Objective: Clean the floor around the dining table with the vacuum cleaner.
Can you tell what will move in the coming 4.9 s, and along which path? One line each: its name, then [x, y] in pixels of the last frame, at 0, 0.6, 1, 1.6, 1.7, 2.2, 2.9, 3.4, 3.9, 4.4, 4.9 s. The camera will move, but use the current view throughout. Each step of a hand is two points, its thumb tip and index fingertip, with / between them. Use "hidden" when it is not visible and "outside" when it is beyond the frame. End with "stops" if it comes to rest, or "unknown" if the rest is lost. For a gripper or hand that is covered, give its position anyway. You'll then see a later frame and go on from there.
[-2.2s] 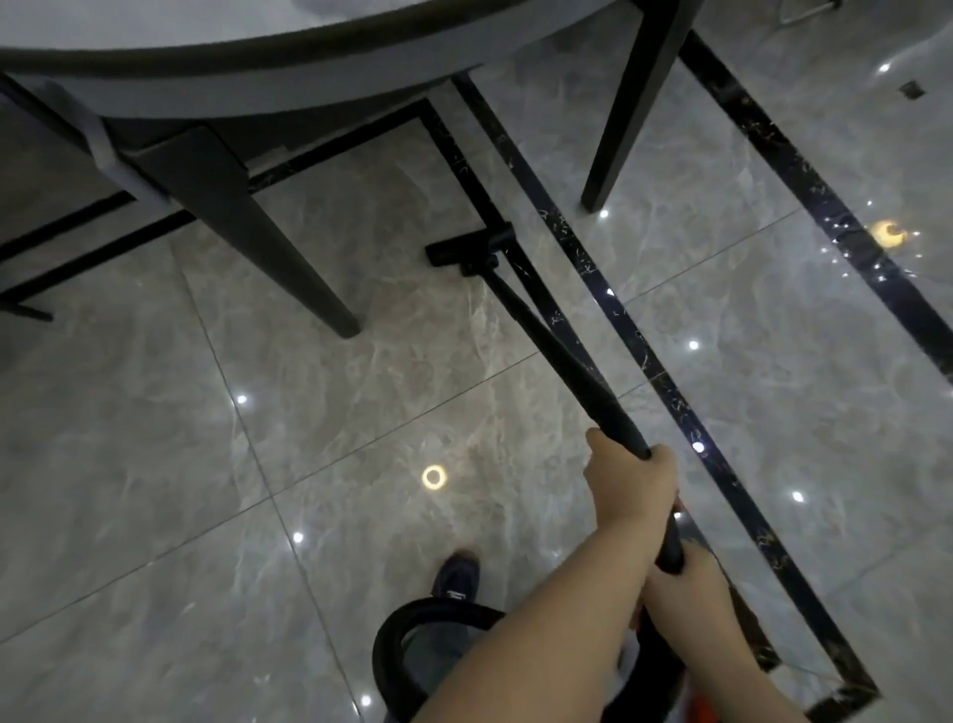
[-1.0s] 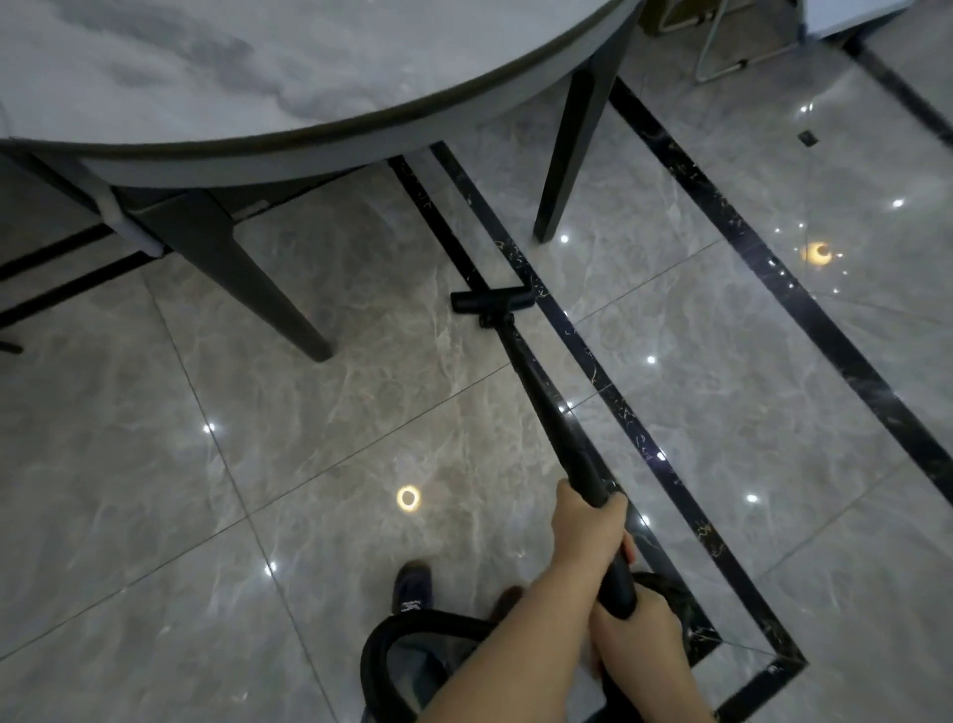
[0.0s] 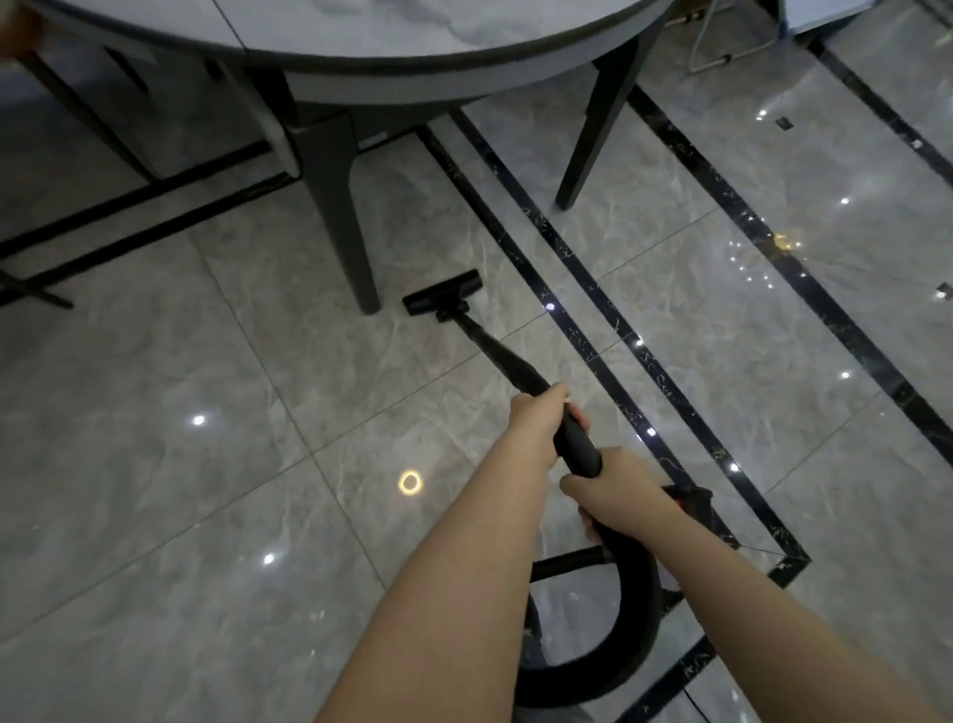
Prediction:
black vacuum wand with hose and floor nozzle: [524, 377] [491, 426] [430, 462] [335, 454] [321, 449] [272, 419] [189, 396] [151, 337] [67, 315] [68, 302] [116, 234]
left hand: [570, 399]/[566, 399] [542, 441]/[534, 438] [491, 473]/[487, 475] [390, 462]/[388, 460] [375, 457]/[373, 458] [311, 415]/[339, 434] [229, 412]/[262, 407] [177, 432]/[196, 420] [98, 349]/[121, 337] [92, 319]/[123, 321] [85, 262]/[123, 261]
right hand: [574, 489]/[579, 494] [565, 541]/[573, 547] [530, 576]/[538, 584] [429, 551]/[437, 559] [408, 545]/[419, 554] [308, 487]/[337, 498] [233, 438]/[264, 454] [186, 364]/[224, 381] [78, 341]/[125, 359] [38, 354]/[112, 374] [108, 276]/[136, 299]

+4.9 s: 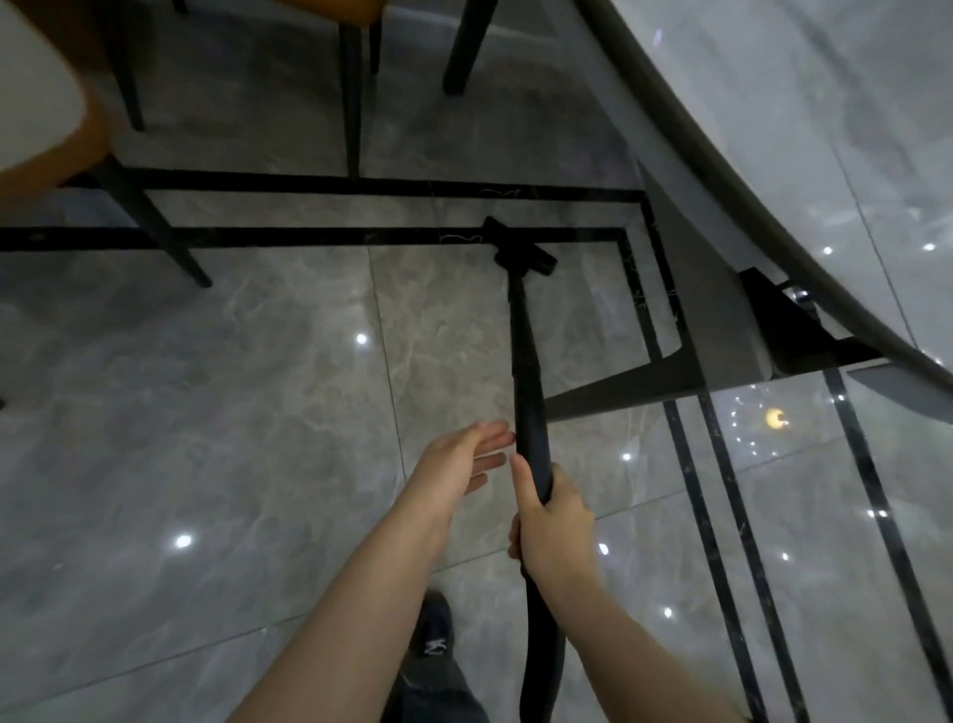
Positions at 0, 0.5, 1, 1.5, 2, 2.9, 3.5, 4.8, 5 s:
black vacuum wand with hose and floor nozzle: [529, 395] [552, 297] [550, 292] [573, 284] [566, 315] [569, 315] [530, 367] [486, 396] [469, 354]
left hand: [484, 420]/[511, 424] [441, 443]/[463, 442] [521, 309]/[539, 319] [545, 308]/[548, 301] [529, 342]/[540, 338] [504, 358]/[528, 357] [484, 353]/[500, 352] [497, 416]/[489, 435] [476, 365]/[473, 393]
right hand: [514, 457]/[515, 487] [542, 315]/[542, 346] [539, 310]/[535, 339] [562, 286]/[554, 318] [554, 326]/[548, 351] [555, 315]/[549, 343] [505, 383]/[498, 407] [438, 544]/[444, 517] [456, 511]/[459, 498]

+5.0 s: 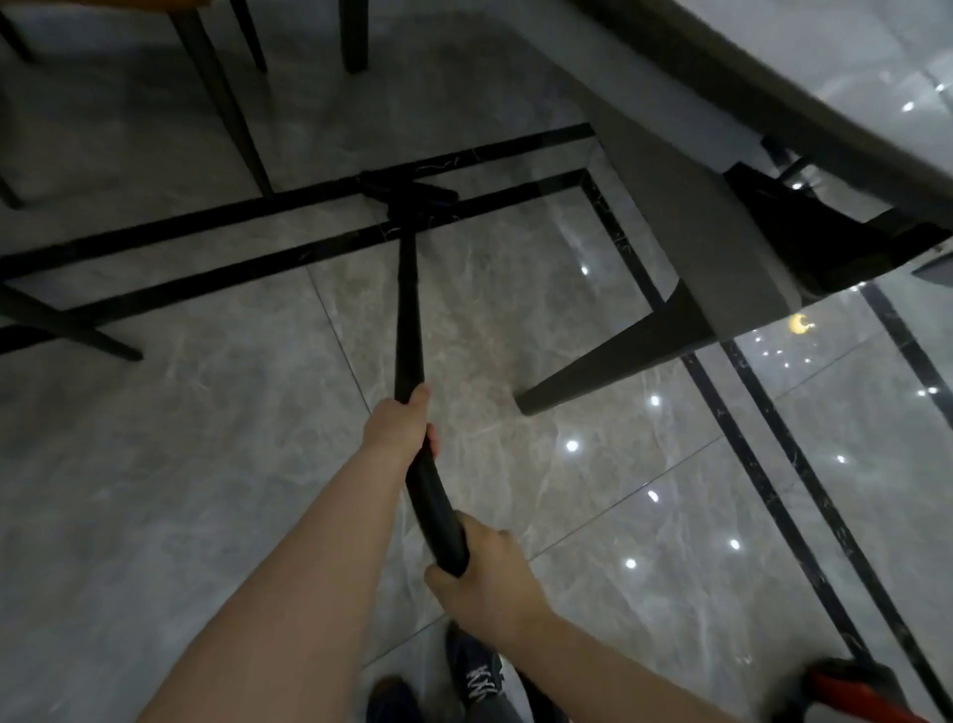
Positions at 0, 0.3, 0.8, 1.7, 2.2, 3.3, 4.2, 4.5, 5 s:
black vacuum wand with hose and floor nozzle: [410, 373] [409, 462] [441, 505] outside outside outside outside outside outside
left hand: [426, 381]/[431, 416] [424, 478]/[426, 516] [451, 501]/[457, 550] outside outside outside outside outside outside
right hand: [435, 578]/[436, 560] outside/[439, 695] outside outside outside outside outside outside outside

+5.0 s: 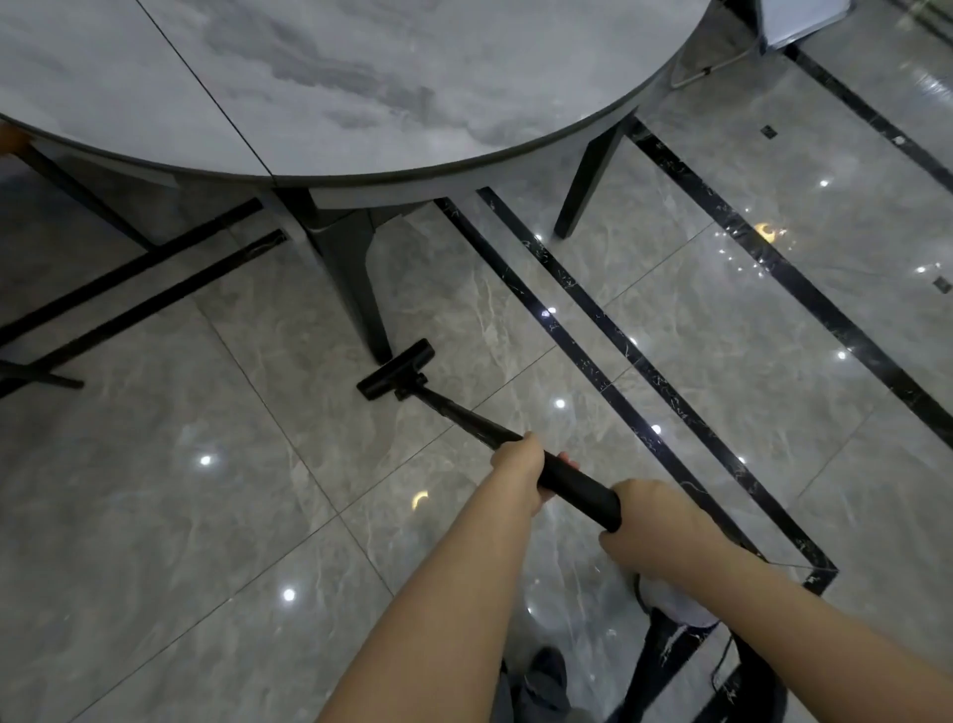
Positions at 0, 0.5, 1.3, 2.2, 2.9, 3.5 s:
black vacuum wand with hose and floor nozzle: [503, 440] [502, 425] [499, 460] [607, 525] [734, 648] [791, 675]
left hand: [538, 436]/[531, 449] [537, 423]/[534, 435] [533, 458]/[538, 478] [646, 520]/[644, 537] [717, 594]/[706, 589] [756, 609]/[741, 608]
right hand: [609, 528]/[613, 519] [607, 512]/[609, 507] [555, 530]/[585, 554] [675, 600]/[723, 644] outside outside

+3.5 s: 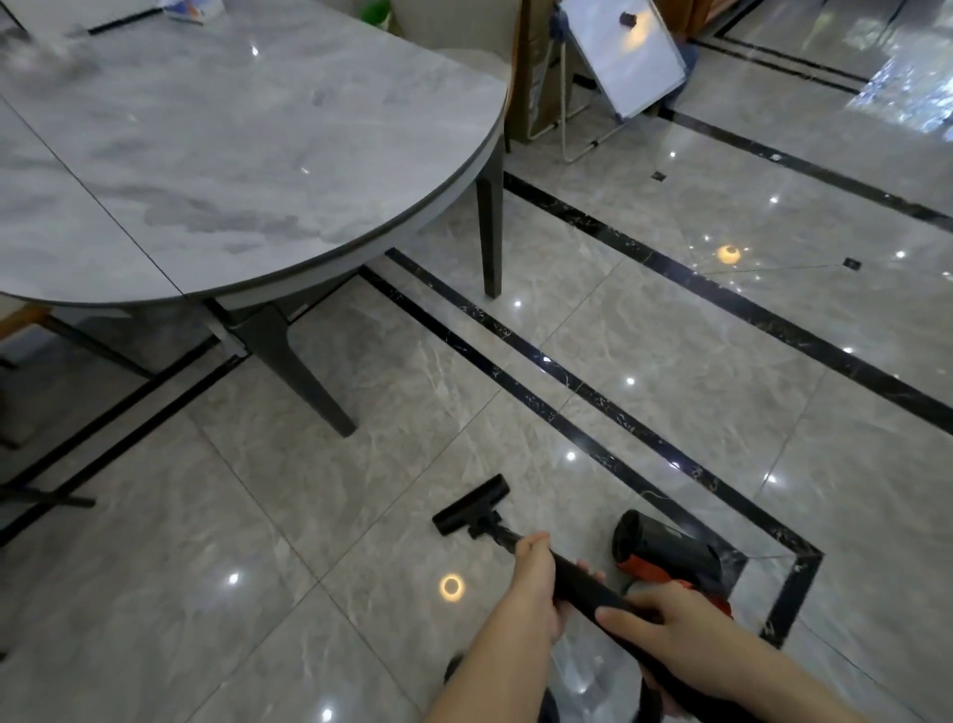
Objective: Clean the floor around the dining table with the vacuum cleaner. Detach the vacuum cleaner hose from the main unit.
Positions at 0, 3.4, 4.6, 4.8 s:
black vacuum wand with hose and floor nozzle: [563, 575] [591, 527] [593, 449] [606, 405]
red and black canister vacuum body: [667, 561] [667, 561] [677, 479] [667, 471]
left hand: [555, 537]/[556, 545] [606, 513]/[605, 499] [592, 439]/[600, 430] [601, 404]/[608, 396]
right hand: [592, 608]/[619, 642] [842, 653]/[819, 658] [951, 527]/[898, 515] outside

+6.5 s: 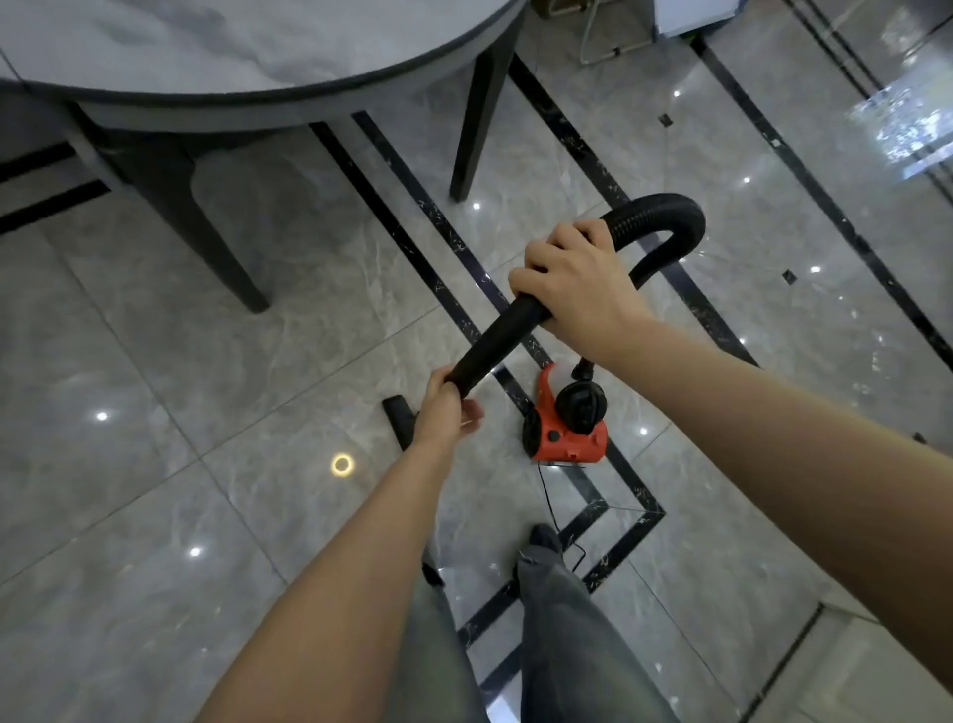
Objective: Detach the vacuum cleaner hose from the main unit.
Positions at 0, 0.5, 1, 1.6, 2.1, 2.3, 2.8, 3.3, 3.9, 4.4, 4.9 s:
black vacuum wand with hose and floor nozzle: [474, 365] [549, 331] [572, 326] [535, 357] [520, 368] [520, 373] [513, 354] [493, 355] [500, 344] [520, 346] [534, 383]
left hand: [451, 386]/[465, 376] [554, 343]/[553, 343] [584, 330]/[576, 332] [551, 345]/[548, 362] [540, 353]/[532, 359] [534, 365]/[530, 373] [497, 400]/[494, 407] [487, 401]/[487, 407] [484, 400]/[484, 407] [483, 409]/[476, 408] [519, 446]/[493, 407]
right hand: [536, 305]/[532, 293] [622, 334]/[617, 279] [636, 494]/[629, 459] [545, 457]/[552, 433] [547, 460]/[561, 432] [543, 459]/[559, 433] [542, 469]/[554, 444] [541, 470]/[552, 447] [524, 451]/[532, 416] [507, 387]/[512, 357] [504, 416]/[508, 399]

